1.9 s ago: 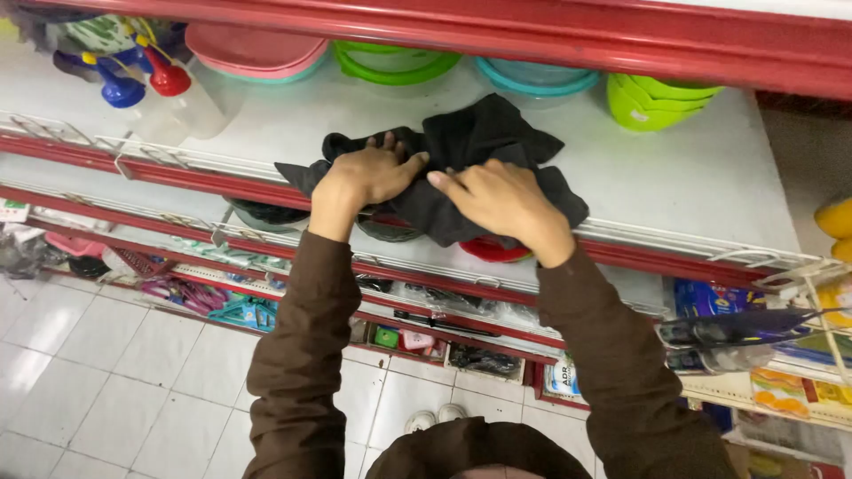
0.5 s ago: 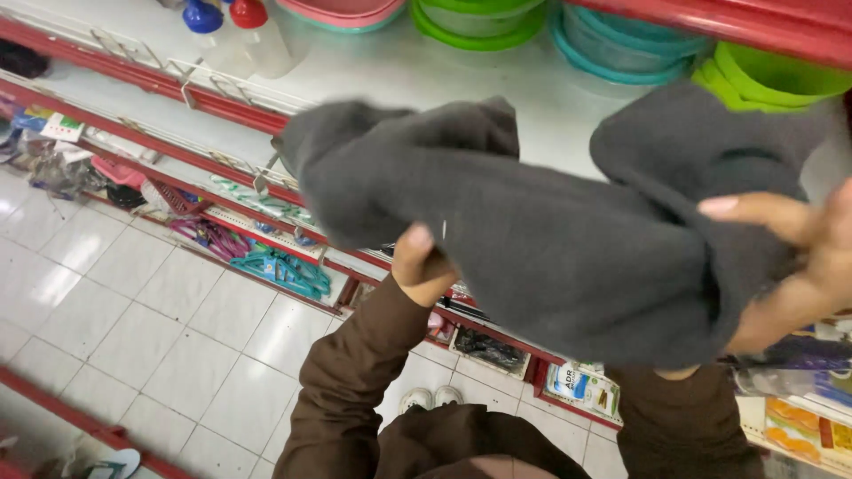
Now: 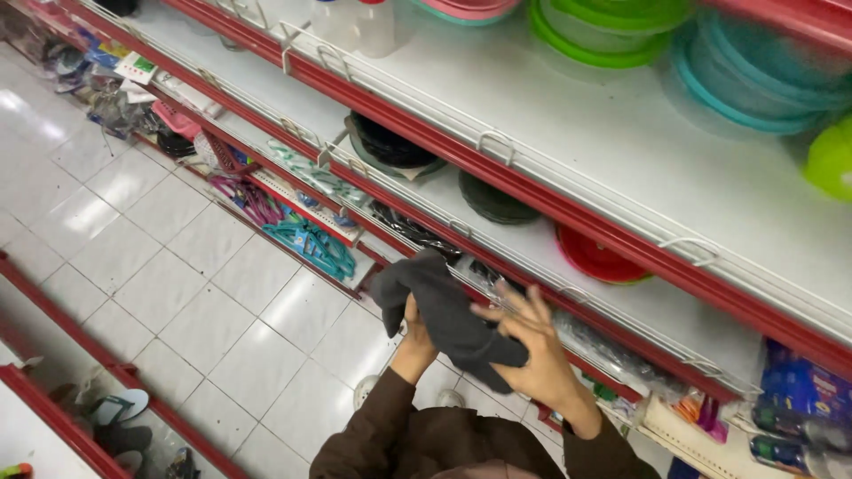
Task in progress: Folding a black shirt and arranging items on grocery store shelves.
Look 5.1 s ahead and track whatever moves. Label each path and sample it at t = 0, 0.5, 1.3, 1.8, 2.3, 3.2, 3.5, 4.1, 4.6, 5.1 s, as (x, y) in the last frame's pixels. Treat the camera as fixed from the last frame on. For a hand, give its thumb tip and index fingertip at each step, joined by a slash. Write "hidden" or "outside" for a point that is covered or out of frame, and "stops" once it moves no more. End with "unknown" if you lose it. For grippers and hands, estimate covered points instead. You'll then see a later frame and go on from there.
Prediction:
black Adidas shirt: (450, 317) (393, 321) (287, 197) (230, 130) (279, 119) outside outside outside outside outside
left hand: (460, 311)/(445, 280) (387, 330)/(360, 315) (275, 198)/(259, 174) (239, 132)/(182, 93) (273, 131)/(239, 96) outside outside outside outside outside
right hand: (479, 358)/(494, 347) (472, 351)/(468, 326) (368, 237)/(377, 221) (292, 159)/(305, 147) (309, 143)/(315, 124) outside outside outside/(293, 6) outside outside

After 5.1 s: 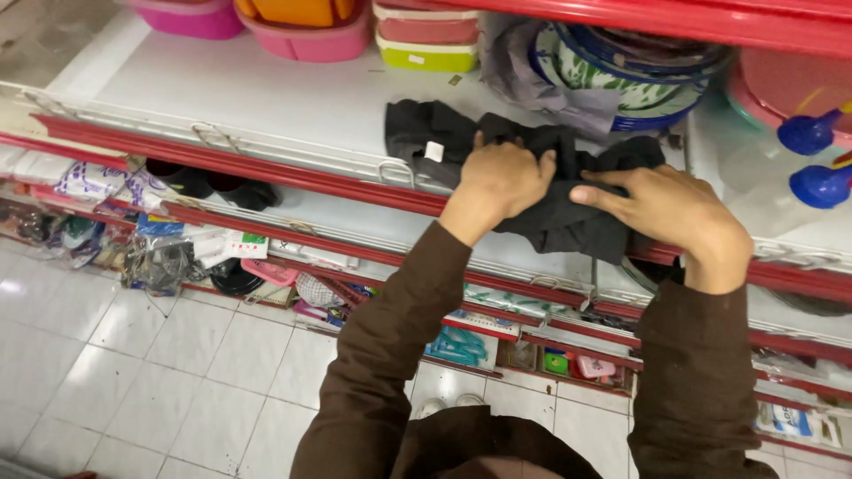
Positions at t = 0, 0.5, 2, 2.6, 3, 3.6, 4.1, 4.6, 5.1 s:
black Adidas shirt: (552, 180) (472, 184) (479, 138) (493, 292) (450, 341) (442, 326) (468, 321) (486, 303) (509, 273)
left hand: (545, 156)/(514, 176) (457, 123)/(435, 147) (391, 125)/(382, 49) (433, 218)/(401, 181) (421, 252)/(407, 226) (428, 277)/(439, 291) (428, 311)/(432, 296) (473, 287)/(467, 278) (510, 267)/(493, 240)
right hand: (576, 204)/(596, 188) (498, 160)/(540, 196) (577, 143)/(581, 103) (577, 302)/(602, 333) (462, 299)/(474, 292) (482, 300)/(481, 302) (497, 308)/(504, 297) (519, 285)/(519, 266) (543, 260)/(570, 240)

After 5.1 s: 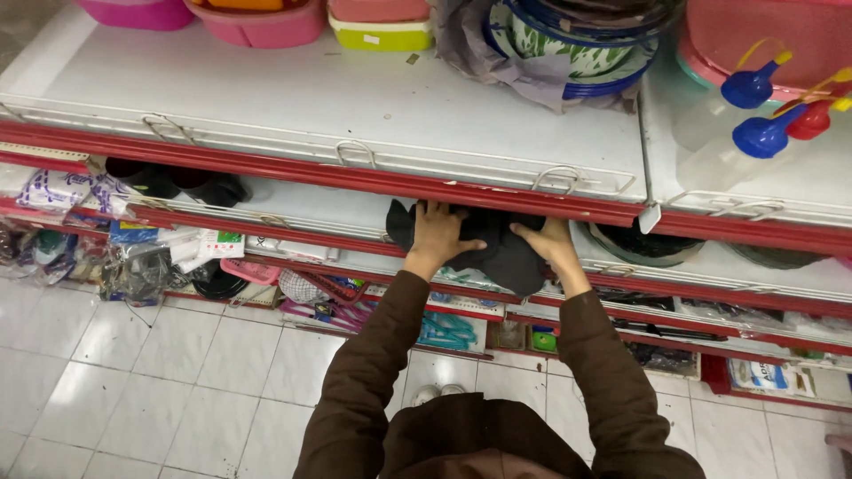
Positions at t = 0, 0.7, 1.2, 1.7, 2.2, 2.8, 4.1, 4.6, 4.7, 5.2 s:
black Adidas shirt: (482, 246) (483, 245) (501, 237) (499, 237) (475, 231) (483, 234) (493, 238) (465, 236) (465, 236) (462, 248)
left hand: (482, 239)/(464, 214) (438, 218)/(436, 217) (473, 218)/(466, 223) (487, 233)/(474, 211) (462, 229)/(446, 205) (471, 232)/(460, 236) (476, 232)/(477, 223) (448, 233)/(442, 235) (448, 230)/(442, 232) (448, 243)/(453, 240)
right hand: (514, 231)/(539, 209) (490, 230)/(509, 218) (519, 220)/(523, 208) (512, 238)/(514, 212) (478, 236)/(479, 222) (493, 240)/(488, 224) (502, 239)/(501, 224) (473, 242)/(475, 238) (477, 240)/(481, 236) (483, 249)/(490, 243)

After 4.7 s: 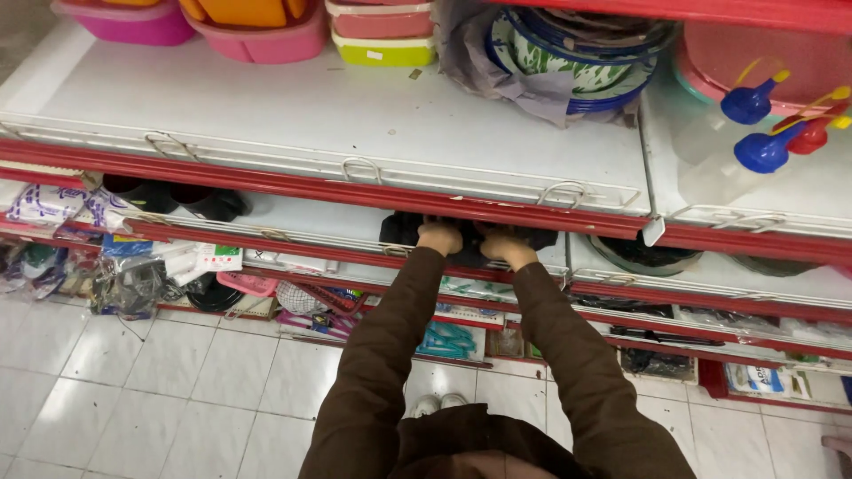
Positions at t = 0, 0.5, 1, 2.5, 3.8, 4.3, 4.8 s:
black Adidas shirt: (469, 239) (466, 251) (466, 244) (473, 246) (64, 399) outside outside
left hand: (452, 235)/(446, 236) (453, 247)/(457, 244) (459, 245)/(458, 237) (460, 260)/(455, 242) (79, 384)/(111, 363) outside outside
right hand: (481, 244)/(485, 239) (487, 252)/(493, 247) (483, 246)/(489, 241) (507, 242)/(521, 226) (116, 358)/(136, 337) (12, 275)/(32, 255) outside

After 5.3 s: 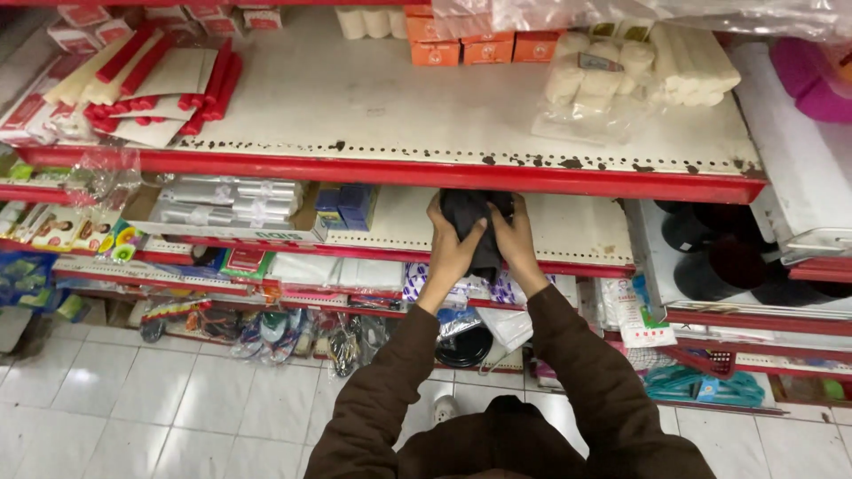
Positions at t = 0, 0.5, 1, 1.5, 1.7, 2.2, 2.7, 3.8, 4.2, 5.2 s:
black Adidas shirt: (474, 226) (481, 218) (485, 229) (483, 220) (481, 229) (443, 185) stops
clear bag of short white candles: (595, 82) (595, 82) (595, 82) (595, 82) (595, 82) (595, 82) (590, 90) (592, 71) (591, 71) (580, 65)
pack of long white candles: (695, 64) (695, 64) (695, 64) (695, 64) (695, 64) (695, 64) (676, 77) (649, 65) (658, 60) (648, 51)
left hand: (489, 217)/(443, 191) (481, 223)/(454, 202) (475, 227)/(469, 207) (467, 223)/(472, 199) (474, 247)/(476, 211) (588, 205)/(611, 180) (539, 80)/(530, 56) (564, 57)/(546, 39) (551, 60)/(548, 53) (460, 55)/(463, 6)
right hand: (491, 203)/(500, 190) (483, 200)/(502, 182) (488, 210)/(494, 192) (499, 256)/(494, 222) (514, 284)/(492, 270) (672, 113)/(712, 128) (649, 129)/(665, 69) (661, 54)/(654, 60) (681, 43)/(672, 71) (649, 62)/(645, 77)

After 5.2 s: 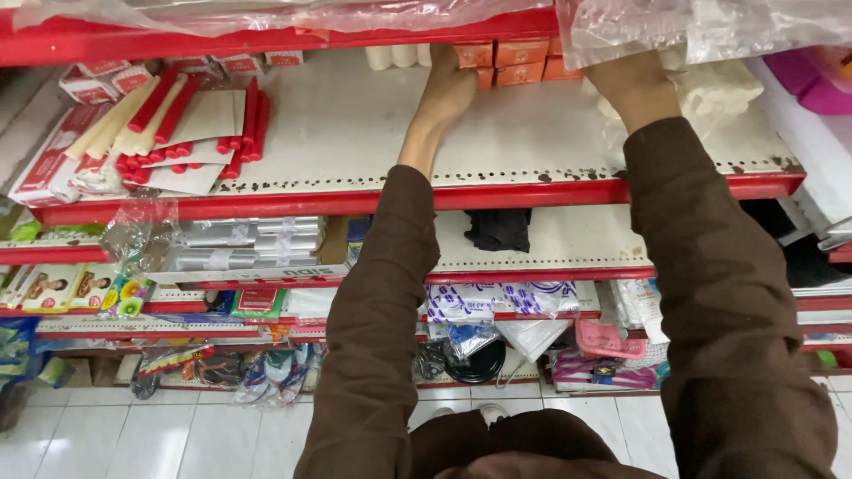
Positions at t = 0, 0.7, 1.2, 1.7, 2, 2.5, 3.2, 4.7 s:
black Adidas shirt: (498, 229) (498, 229) (462, 227) (453, 313) (469, 292) (504, 315) (475, 185) (438, 187)
left hand: (466, 85)/(463, 35) (403, 51)/(377, 28) (438, 261)/(452, 245) (409, 261)/(421, 248) (424, 293)/(431, 274) (400, 259)/(403, 232) (467, 159)/(462, 123) (441, 134)/(431, 102)
right hand: (662, 76)/(657, 91) (615, 86)/(606, 92) (480, 232)/(485, 221) (476, 277)/(472, 260) (558, 298)/(525, 267) (590, 260)/(579, 219) (483, 145)/(506, 115) (499, 144)/(517, 133)

